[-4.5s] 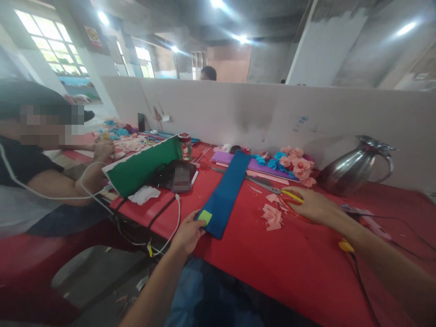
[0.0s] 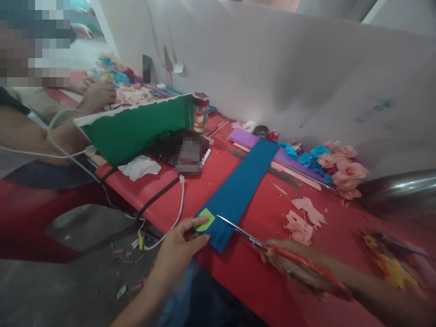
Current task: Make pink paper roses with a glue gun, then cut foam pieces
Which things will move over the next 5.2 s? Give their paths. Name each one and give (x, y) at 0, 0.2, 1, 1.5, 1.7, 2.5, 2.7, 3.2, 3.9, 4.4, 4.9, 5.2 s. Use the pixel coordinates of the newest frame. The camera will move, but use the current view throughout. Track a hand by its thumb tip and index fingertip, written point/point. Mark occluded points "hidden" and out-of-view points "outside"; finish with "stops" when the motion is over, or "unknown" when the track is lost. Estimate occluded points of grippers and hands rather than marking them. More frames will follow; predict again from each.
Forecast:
scissors with red and yellow handles: (272, 253) (271, 254) (261, 241) (258, 241) (255, 236) (253, 250) (267, 258) (278, 233) (286, 222) (281, 220) (260, 200) (240, 198)
long blue paper strip: (243, 188) (242, 188) (241, 189) (241, 189) (241, 188) (250, 177) stops
lime green petal template: (205, 219) (205, 219) (205, 220) (205, 220) (205, 221) (191, 222) (178, 221) (237, 220) (250, 215) (244, 212) (203, 192) (202, 192)
small blue paper rectangle: hidden hidden hidden hidden hidden (203, 234) (191, 231) (251, 235) (261, 230) (259, 229) (236, 216) (228, 211)
left hand: (213, 236)/(207, 220) (214, 235)/(208, 220) (212, 235)/(207, 219) (212, 234)/(208, 219) (211, 235)/(207, 221) (197, 236)/(191, 220) (189, 237)/(181, 219) (245, 238)/(233, 214) (249, 227)/(237, 198) (248, 216)/(242, 214) (205, 192)/(203, 186) (218, 197)/(215, 188)
right hand: (267, 249)/(273, 268) (263, 260)/(276, 272) (252, 239)/(259, 259) (249, 240)/(258, 259) (244, 234)/(252, 253) (244, 257)/(260, 264) (259, 270)/(266, 272) (261, 238)/(265, 223) (271, 228)/(274, 215) (266, 231)/(271, 214) (248, 210)/(251, 196) (235, 210)/(236, 196)

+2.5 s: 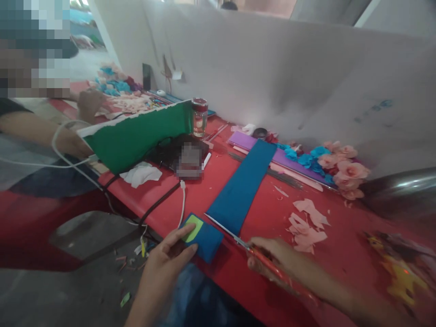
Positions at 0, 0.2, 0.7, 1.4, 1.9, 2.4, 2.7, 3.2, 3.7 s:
scissors with red and yellow handles: (255, 254) (270, 263) (280, 237) (288, 226) (282, 223) (260, 204) (241, 202) (237, 206) (237, 204)
lime green petal template: (193, 227) (180, 227) (239, 224) (251, 219) (246, 217) (204, 196) stops
small blue paper rectangle: (205, 239) (193, 237) (253, 239) (262, 234) (261, 233) (237, 221) (230, 215) (227, 215) (225, 214)
left hand: (199, 242)/(193, 225) (191, 243)/(182, 224) (247, 243)/(235, 219) (250, 232)/(238, 202) (249, 220)/(244, 219) (205, 197)/(204, 191) (219, 201)/(216, 192) (214, 204)/(214, 197) (202, 199)/(208, 197)
right hand: (247, 263)/(263, 269) (261, 276)/(269, 277) (262, 243)/(267, 227) (272, 233)/(275, 219) (268, 235)/(272, 217) (249, 215)/(252, 200) (237, 214)/(237, 200) (237, 214)/(236, 203) (239, 215)/(235, 205)

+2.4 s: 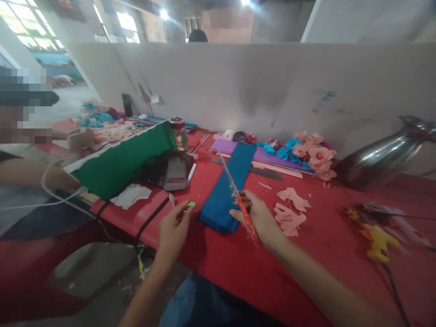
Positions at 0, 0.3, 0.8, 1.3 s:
scissors with red and yellow handles: (240, 202) (225, 204) stops
left hand: (192, 205)/(192, 200) (205, 207)/(203, 199) (203, 211)/(204, 205) (190, 208)/(197, 205)
right hand: (230, 213)/(233, 200) (223, 215)/(223, 203) (226, 215)/(224, 205) (228, 216)/(224, 207)

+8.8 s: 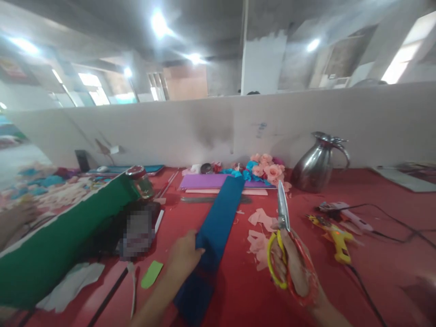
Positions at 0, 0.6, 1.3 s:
scissors with red and yellow handles: (286, 241) (286, 235) (265, 227)
long blue paper strip: (221, 219) (209, 184) (209, 184)
left hand: (199, 249)/(198, 239) (180, 177)/(180, 164) (211, 203)/(216, 205)
right hand: (283, 233)/(274, 245) (288, 228)/(274, 239) (275, 237)/(268, 228)

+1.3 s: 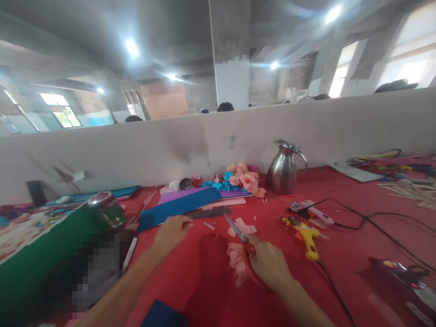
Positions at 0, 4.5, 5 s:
left hand: (188, 224)/(194, 225) (207, 174)/(212, 171) (184, 263)/(190, 252)
right hand: (254, 249)/(248, 241) (252, 251)/(245, 237) (256, 242)/(253, 229)

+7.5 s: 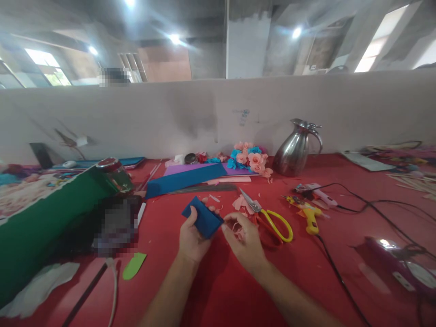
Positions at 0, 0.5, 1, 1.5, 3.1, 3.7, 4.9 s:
scissors with red and yellow handles: (263, 214) (263, 214) (263, 214) (263, 214) (263, 214) (271, 212) (281, 220)
small blue paper rectangle: (203, 217) (207, 218) (241, 197) (221, 214) (217, 215) stops
left hand: (195, 205)/(205, 201) (195, 206)/(207, 203) (203, 207)/(197, 204) (218, 214)/(215, 202) (219, 214)/(213, 207) (220, 215)/(214, 206) (215, 213)/(210, 206)
right hand: (227, 227)/(225, 223) (219, 231)/(225, 223) (245, 208)/(245, 207) (227, 219)/(227, 219) (318, 216)/(318, 207) (273, 212)/(265, 212) (249, 204)/(246, 199)

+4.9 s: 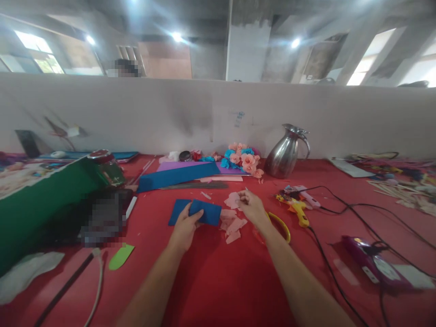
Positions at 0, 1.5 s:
lime green petal template: (121, 256) (147, 239)
small blue paper rectangle: (206, 213) (215, 210)
left hand: (205, 208)/(200, 202) (145, 231)/(147, 229)
right hand: (238, 202)/(235, 197) (218, 207)/(220, 211)

